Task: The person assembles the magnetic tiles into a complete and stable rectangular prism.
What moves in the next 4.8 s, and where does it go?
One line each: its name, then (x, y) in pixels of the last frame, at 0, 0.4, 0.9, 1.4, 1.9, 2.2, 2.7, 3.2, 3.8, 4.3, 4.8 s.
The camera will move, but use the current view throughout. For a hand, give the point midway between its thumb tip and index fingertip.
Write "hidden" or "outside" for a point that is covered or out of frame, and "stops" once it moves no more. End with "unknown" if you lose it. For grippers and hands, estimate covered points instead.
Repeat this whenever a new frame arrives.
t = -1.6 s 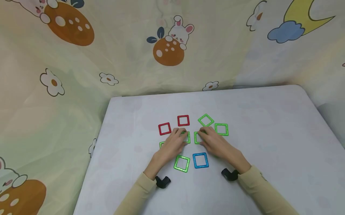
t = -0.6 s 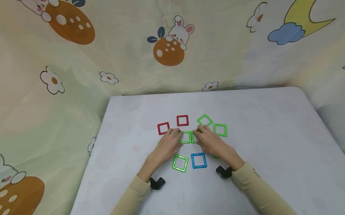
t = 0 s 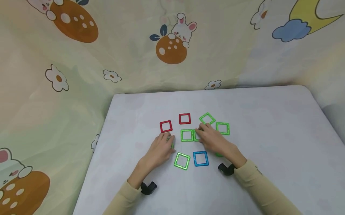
green and red square magnetic tile: (168, 143) (168, 144) (171, 141) (176, 139) (178, 137) (179, 135) stops
left hand: (175, 145) (173, 145) (176, 142) (180, 139) (182, 137) (183, 135) (185, 134) (184, 129) stops
right hand: (198, 136) (198, 136) (198, 136) (198, 137) (198, 137) (198, 137) (198, 137) (198, 137) (199, 137) (196, 142) (199, 155)

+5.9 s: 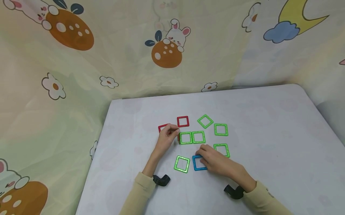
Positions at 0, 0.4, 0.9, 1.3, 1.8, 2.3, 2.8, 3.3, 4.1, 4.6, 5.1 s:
blue square magnetic tile: (200, 162) (199, 160) (197, 156) (195, 152) (191, 148) (188, 145) (186, 144) stops
right hand: (200, 160) (200, 156) (198, 153) (196, 151) (192, 147) (189, 145) (187, 143) (187, 143) (194, 150) (186, 165) (183, 168)

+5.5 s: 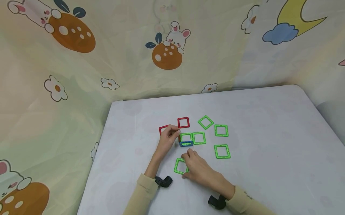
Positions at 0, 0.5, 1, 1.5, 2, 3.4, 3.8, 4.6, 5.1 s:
green square magnetic tile: (182, 166) (182, 164) (183, 165) (189, 164) (197, 159) (201, 146) (200, 143) stops
right hand: (183, 169) (184, 164) (185, 161) (190, 161) (198, 157) (204, 144) (202, 143) (206, 141) (213, 146)

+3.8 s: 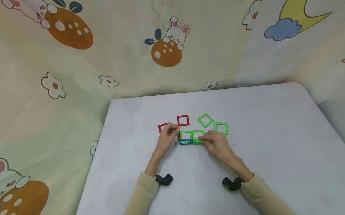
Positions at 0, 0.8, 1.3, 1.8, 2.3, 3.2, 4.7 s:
green square magnetic tile: (222, 149) (222, 149) (222, 149) (221, 149) (221, 150) (217, 148) (208, 136)
right hand: (202, 141) (206, 139) (212, 145) (217, 151) (218, 151) (215, 150) (209, 138)

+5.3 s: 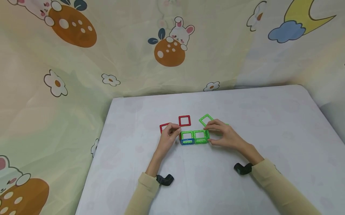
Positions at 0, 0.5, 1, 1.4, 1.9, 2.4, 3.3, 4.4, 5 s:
green square magnetic tile: (188, 137) (188, 137) (188, 139) (188, 140) (185, 142) stops
green square magnetic tile: (200, 136) (201, 137) (202, 143) (199, 148) (190, 155) (183, 156) stops
blue square magnetic tile: (188, 142) (188, 142) (187, 143) (184, 144) (179, 144) (175, 142) stops
green square magnetic tile: (201, 141) (202, 142) (200, 148) (196, 152) (184, 157) (177, 156) stops
green square magnetic tile: (208, 135) (208, 136) (209, 143) (206, 150) (194, 160) (184, 163) stops
right hand: (209, 136) (208, 136) (210, 146) (209, 153) (200, 164) (191, 170) (194, 163) (221, 130) (220, 134)

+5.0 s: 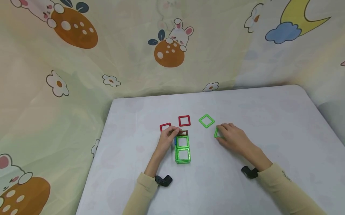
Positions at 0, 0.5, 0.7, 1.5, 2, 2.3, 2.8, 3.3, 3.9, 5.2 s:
green square magnetic tile: (220, 133) (216, 138) (215, 139) (205, 140) (198, 140) (194, 139) (191, 139) stops
right hand: (219, 134) (214, 137) (212, 138) (205, 142) (198, 140) (194, 140) (192, 140) (190, 139) (191, 139) (207, 120)

